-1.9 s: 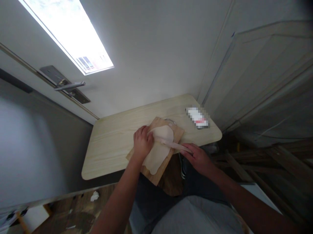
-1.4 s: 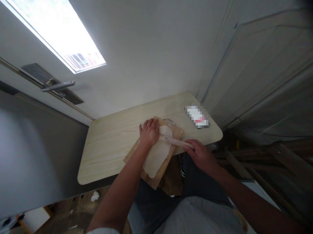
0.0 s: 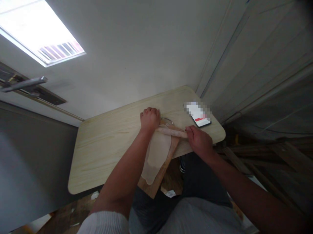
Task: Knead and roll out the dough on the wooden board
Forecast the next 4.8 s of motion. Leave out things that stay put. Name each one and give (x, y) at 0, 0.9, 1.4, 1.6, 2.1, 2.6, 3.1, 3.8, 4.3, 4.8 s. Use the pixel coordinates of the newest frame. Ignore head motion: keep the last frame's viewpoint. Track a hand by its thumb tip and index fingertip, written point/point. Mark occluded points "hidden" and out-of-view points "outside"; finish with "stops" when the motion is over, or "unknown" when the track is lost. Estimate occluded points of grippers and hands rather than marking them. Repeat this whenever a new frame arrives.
wooden rolling pin: (173, 133) (174, 131) (174, 131) (173, 133) (172, 141) (167, 146) (177, 147) (177, 143) (178, 138) (178, 143)
left hand: (158, 110)/(157, 113) (159, 107)/(157, 111) (159, 108)/(157, 111) (159, 111)/(158, 114) (161, 122)/(160, 119) (150, 128)/(146, 121) (164, 125)/(163, 120) (168, 120)/(164, 121) (170, 113)/(165, 116) (168, 119)/(165, 123)
right hand: (187, 129)/(188, 133) (188, 125)/(189, 128) (188, 126)/(189, 129) (188, 130)/(188, 133) (182, 146)/(184, 147) (176, 154)/(179, 153) (185, 155)/(187, 152) (185, 148)/(191, 146) (187, 140)/(193, 142) (186, 150)/(191, 153)

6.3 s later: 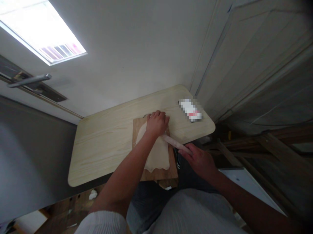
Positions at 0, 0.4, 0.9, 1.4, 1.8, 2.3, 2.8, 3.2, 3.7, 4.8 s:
wooden rolling pin: (174, 143) (175, 141) (177, 137) (177, 135) (182, 137) (175, 139) (169, 147) (168, 148) (166, 148) (169, 144)
wooden cutting board with metal handle: (153, 148) (153, 148) (153, 148) (153, 148) (149, 146) (143, 144) (143, 140) (139, 138) stops
flat sheet of pale dough: (154, 148) (154, 148) (154, 148) (154, 148) (151, 147) (144, 140) (144, 137) (139, 135) (136, 138) (136, 138)
left hand: (168, 117)/(165, 116) (170, 115)/(165, 117) (170, 110)/(166, 114) (173, 110)/(168, 113) (174, 115)/(171, 116) (158, 155)/(154, 139) (152, 157)/(150, 141) (146, 153)/(144, 139) (151, 127)/(151, 121) (161, 119)/(159, 112)
right hand: (181, 151)/(184, 151) (182, 148)/(185, 150) (184, 143)/(186, 145) (184, 141)/(188, 144) (189, 147)/(190, 149) (183, 149)/(185, 151) (178, 157)/(181, 159) (177, 156)/(180, 159) (175, 156)/(178, 159) (177, 155)/(183, 159)

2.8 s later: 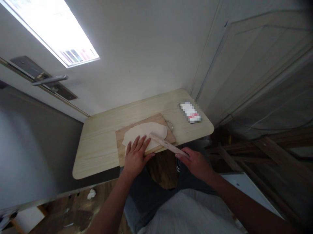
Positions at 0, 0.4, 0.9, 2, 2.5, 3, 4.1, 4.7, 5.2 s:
wooden rolling pin: (169, 146) (168, 146) (166, 146) (169, 143) (171, 141) (172, 140) (174, 137) (172, 139) (163, 145)
flat sheet of pale dough: (145, 136) (141, 133) (138, 136) (138, 136) (138, 136) (138, 136) (138, 136) (141, 138) (139, 139)
left hand: (153, 154)/(151, 139) (147, 150)/(146, 137) (153, 125)/(153, 120) (162, 119)/(160, 113) (164, 117)/(161, 112) (165, 114)/(161, 110) (166, 112)/(164, 113) (144, 132)/(140, 125) (137, 138)/(138, 130)
right hand: (177, 155)/(180, 157) (176, 154)/(179, 157) (174, 154)/(178, 157) (177, 153)/(182, 157) (178, 151)/(183, 155) (179, 149)/(182, 152) (181, 146)/(186, 150) (181, 148)/(183, 151) (172, 153)/(177, 156)

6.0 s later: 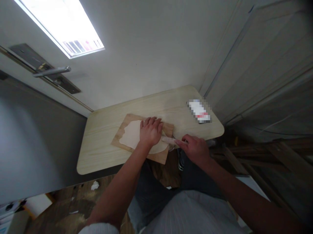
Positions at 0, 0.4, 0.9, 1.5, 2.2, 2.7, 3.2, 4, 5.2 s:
wooden rolling pin: (169, 140) (170, 138) (171, 135) (172, 131) (160, 140) (161, 140) (162, 137) (163, 130) (163, 129)
left hand: (162, 125)/(162, 120) (163, 121)/(161, 123) (165, 116)/(161, 120) (166, 109)/(161, 116) (150, 125)/(150, 120) (151, 127)/(150, 118) (152, 121)/(152, 116) (153, 110)/(152, 111) (154, 109)/(152, 110)
right hand: (176, 141)/(184, 144) (177, 137)/(184, 141) (180, 130)/(184, 137) (179, 128)/(185, 134) (166, 141)/(173, 142) (171, 137)/(173, 138) (174, 130)/(174, 131) (175, 121)/(176, 124) (173, 120)/(176, 122)

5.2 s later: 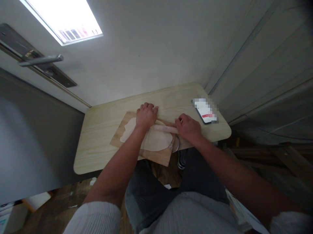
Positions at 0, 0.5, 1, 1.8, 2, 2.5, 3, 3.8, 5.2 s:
wooden rolling pin: (166, 129) (165, 131) (164, 136) (163, 148) (160, 152) (157, 156) (154, 154) (166, 115) (167, 139)
wooden cutting board with metal handle: (145, 136) (145, 136) (145, 136) (145, 136) (145, 136) (145, 136) (147, 139) (151, 142) (151, 144)
flat sheet of pale dough: (147, 135) (147, 135) (147, 135) (147, 135) (147, 135) (147, 135) (147, 137) (150, 142) (151, 144)
left hand: (157, 107)/(154, 108) (156, 113)/(153, 111) (153, 122)/(152, 114) (148, 138)/(147, 127) (146, 144)/(143, 131) (143, 154)/(141, 142) (138, 156)/(131, 144) (151, 138)/(139, 125) (157, 164)/(150, 146)
right hand: (177, 119)/(179, 121) (177, 125)/(179, 118) (176, 133)/(177, 123) (169, 160)/(175, 142) (167, 168)/(174, 149) (170, 179)/(171, 160) (168, 164)/(166, 156) (173, 128)/(174, 123) (178, 153)/(177, 148)

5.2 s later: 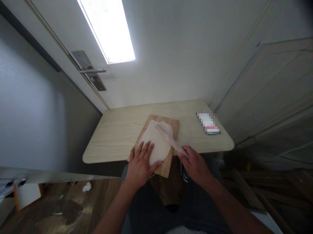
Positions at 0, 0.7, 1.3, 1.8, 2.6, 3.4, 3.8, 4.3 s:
wooden rolling pin: (171, 140) (172, 153) (175, 152) (178, 149) (180, 145) (172, 154) (164, 156) (159, 149)
left hand: (159, 163)/(154, 145) (163, 130)/(164, 123) (167, 128)/(168, 123) (170, 125)/(171, 120) (173, 120)/(173, 117) (162, 129)/(162, 128) (152, 138)/(151, 131) (151, 139)/(150, 131)
right hand: (180, 153)/(179, 151) (178, 163)/(177, 159) (182, 161)/(182, 160) (184, 156)/(185, 157) (189, 148)/(189, 151) (177, 162)/(177, 161) (172, 163)/(173, 161) (166, 146)/(169, 137)

